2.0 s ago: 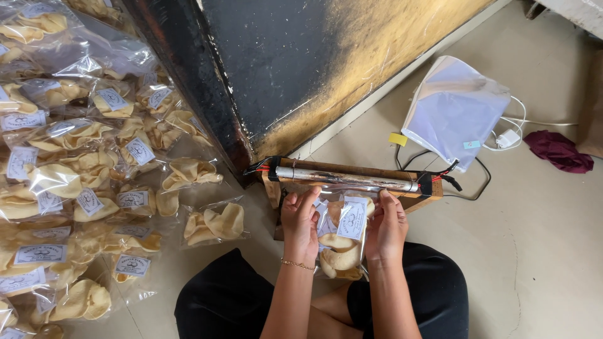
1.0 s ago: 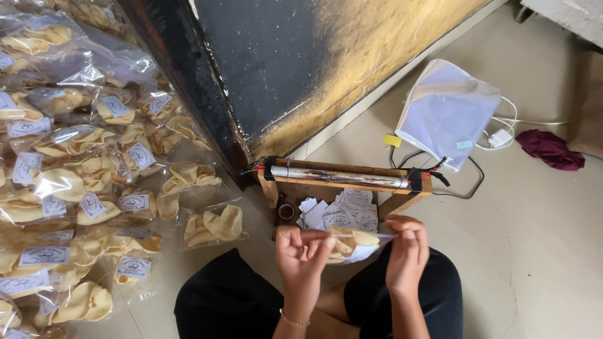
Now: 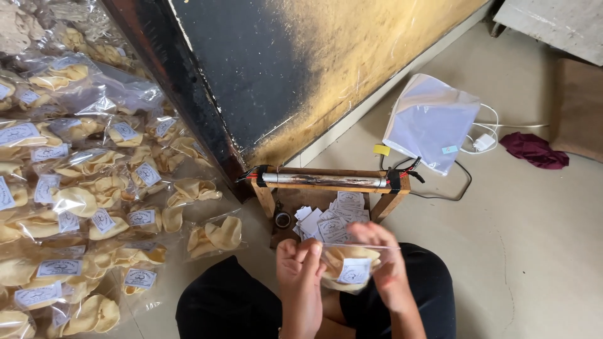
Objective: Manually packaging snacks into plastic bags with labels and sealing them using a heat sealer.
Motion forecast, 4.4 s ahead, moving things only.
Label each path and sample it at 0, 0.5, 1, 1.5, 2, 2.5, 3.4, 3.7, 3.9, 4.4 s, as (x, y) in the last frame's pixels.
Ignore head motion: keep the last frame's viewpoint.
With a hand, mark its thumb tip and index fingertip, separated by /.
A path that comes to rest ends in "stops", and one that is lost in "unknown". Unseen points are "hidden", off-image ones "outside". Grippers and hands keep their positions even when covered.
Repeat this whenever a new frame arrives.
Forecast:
clear bag of crackers: (350, 266) (353, 267) (352, 269) (328, 277) hidden hidden hidden hidden hidden hidden
clear bag of crackers: hidden hidden hidden hidden hidden hidden outside outside (366, 264) (301, 256)
left hand: (317, 252)/(301, 253) (352, 263)/(343, 245) (349, 264)/(342, 249) (307, 310)/(312, 277) (144, 195)/(137, 164) (308, 276)/(308, 262) (307, 281)/(305, 266) (323, 274)/(321, 245) (343, 295)/(330, 247) (309, 274)/(284, 233)
right hand: (379, 274)/(366, 228) (365, 263)/(359, 242) (368, 262)/(358, 248) (405, 243)/(387, 222) unknown

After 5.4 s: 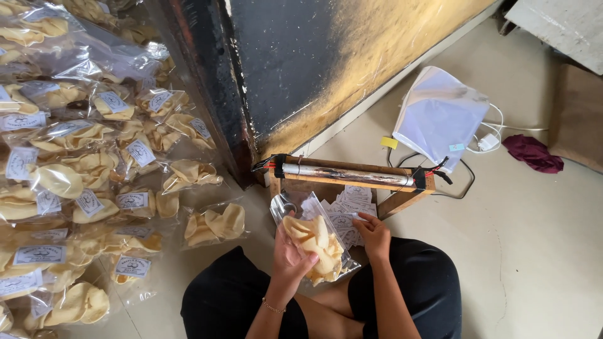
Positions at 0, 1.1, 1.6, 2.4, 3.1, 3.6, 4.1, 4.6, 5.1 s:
clear bag of crackers: (315, 242) (342, 269) (335, 256) (351, 241) (347, 227) stops
white paper label: (359, 219) (353, 280) (341, 269) (354, 251) (347, 235) (353, 222) stops
left hand: (317, 256)/(294, 213) (339, 298)/(337, 244) (343, 285)/(331, 227) (332, 226)/(330, 222) (325, 214)/(331, 207) (329, 184)/(305, 191) stops
right hand: (354, 222)/(359, 215) (357, 269)/(361, 273) (367, 253)/(364, 234) (397, 233)/(402, 228) (378, 215)/(378, 217) (388, 191)/(386, 194) stops

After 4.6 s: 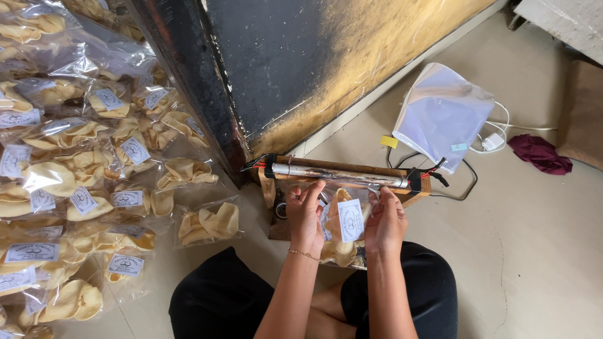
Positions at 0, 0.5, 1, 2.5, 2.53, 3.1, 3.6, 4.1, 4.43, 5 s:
clear bag of crackers: (343, 226) (343, 226) (345, 227) (337, 225) (337, 225) (330, 244) (326, 239) (348, 236) (349, 249) (350, 250)
white paper label: (351, 220) (350, 221) (352, 221) (344, 219) (344, 219) (337, 234) (329, 252) (357, 250) (356, 261) (352, 259)
left hand: (324, 180)/(299, 190) (326, 180)/(300, 190) (328, 179)/(303, 189) (317, 180)/(293, 190) (316, 180)/(292, 190) (346, 250)/(321, 250) (310, 244)/(294, 245) (360, 248)/(326, 201) (357, 244)/(348, 227) (348, 239)/(344, 230)
right hand: (387, 190)/(385, 190) (388, 191)/(386, 192) (389, 192)/(387, 193) (380, 189)/(379, 190) (380, 188)/(379, 190) (361, 221)/(368, 238) (393, 218)/(395, 234) (372, 235)/(397, 206) (367, 237)/(362, 212) (363, 240)/(354, 229)

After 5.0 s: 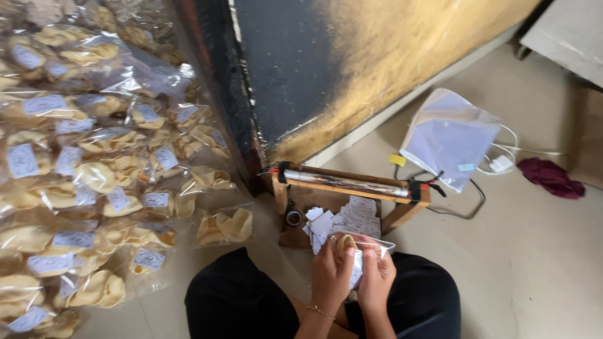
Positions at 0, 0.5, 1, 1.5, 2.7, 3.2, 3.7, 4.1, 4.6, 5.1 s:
clear bag of crackers: (354, 260) (255, 234) hidden hidden hidden hidden hidden hidden hidden hidden
clear bag of crackers: hidden hidden hidden outside (324, 247) (325, 241) (325, 242) (341, 263) (338, 267) (338, 269)
white paper label: (356, 268) (266, 222) hidden hidden hidden hidden hidden hidden hidden hidden
white paper label: hidden hidden hidden hidden hidden hidden (372, 234) (386, 225) (345, 269) (344, 274)
left hand: (352, 248)/(350, 240) (237, 250)/(240, 241) (248, 215)/(252, 198) (299, 270)/(296, 256) (323, 272)/(312, 236) (326, 264)/(316, 231) (326, 268)/(316, 232) (334, 287)/(329, 249) (331, 290)/(330, 248) (330, 290)/(330, 246)
right hand: (368, 252)/(360, 241) (402, 240)/(386, 227) unknown

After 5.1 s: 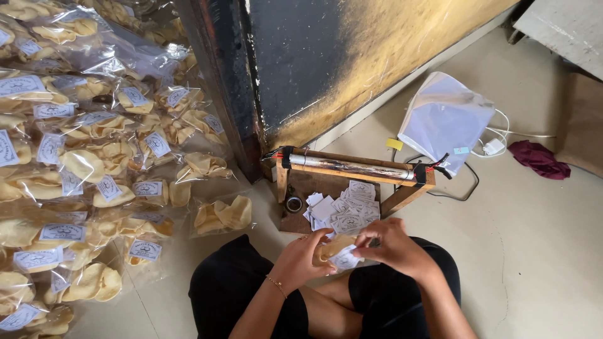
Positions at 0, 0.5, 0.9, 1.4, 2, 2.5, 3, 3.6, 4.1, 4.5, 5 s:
clear bag of crackers: (339, 252) (350, 242) (365, 235) (363, 231) (351, 224) (358, 213) stops
white paper label: (346, 257) (347, 251) (362, 245) (359, 241) (347, 233) (355, 216) (353, 209) stops
left hand: (331, 274)/(331, 231) (349, 267)/(336, 224) (358, 232)/(359, 226) (341, 223)/(339, 220) (331, 226)/(335, 220) (341, 186)/(325, 177) (339, 177)/(315, 184) stops
right hand: (355, 259)/(360, 255) (381, 235)/(383, 228) (389, 232)/(391, 227) (402, 232)/(405, 229) (378, 228)/(380, 223) (396, 192)/(392, 195) (393, 187)/(391, 188) stops

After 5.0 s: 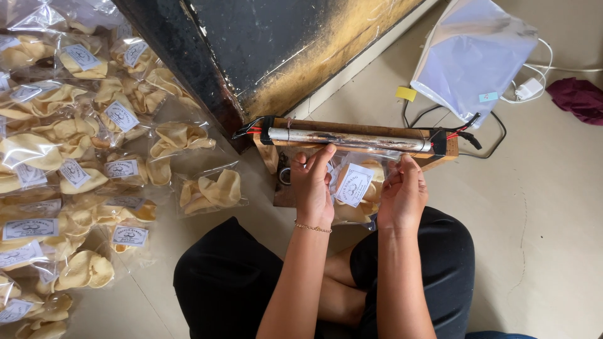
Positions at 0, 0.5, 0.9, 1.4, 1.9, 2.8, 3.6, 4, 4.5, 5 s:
clear bag of crackers: (356, 188) (354, 185) (351, 184) (356, 192) (383, 240) (380, 235) (377, 234) (376, 232) (381, 233) hidden
white paper label: (354, 185) (351, 182) (348, 181) (351, 196) (357, 211) (369, 244) (369, 234) (369, 233) (387, 228) hidden
left hand: (336, 145)/(306, 156) (330, 144)/(301, 155) (327, 144)/(298, 155) (330, 159)/(300, 169) (394, 240)/(368, 236) (338, 219)/(317, 219) (370, 230)/(369, 211) (369, 228)/(368, 208) (366, 283)/(359, 233) outside
right hand: (408, 156)/(406, 162) (404, 152)/(401, 155) (401, 151)/(398, 153) (407, 168)/(404, 175) (413, 206)/(414, 227) (404, 257)/(401, 185) (382, 224)/(379, 206) (382, 223)/(377, 208) (426, 212)/(406, 187) (447, 175)/(436, 160)

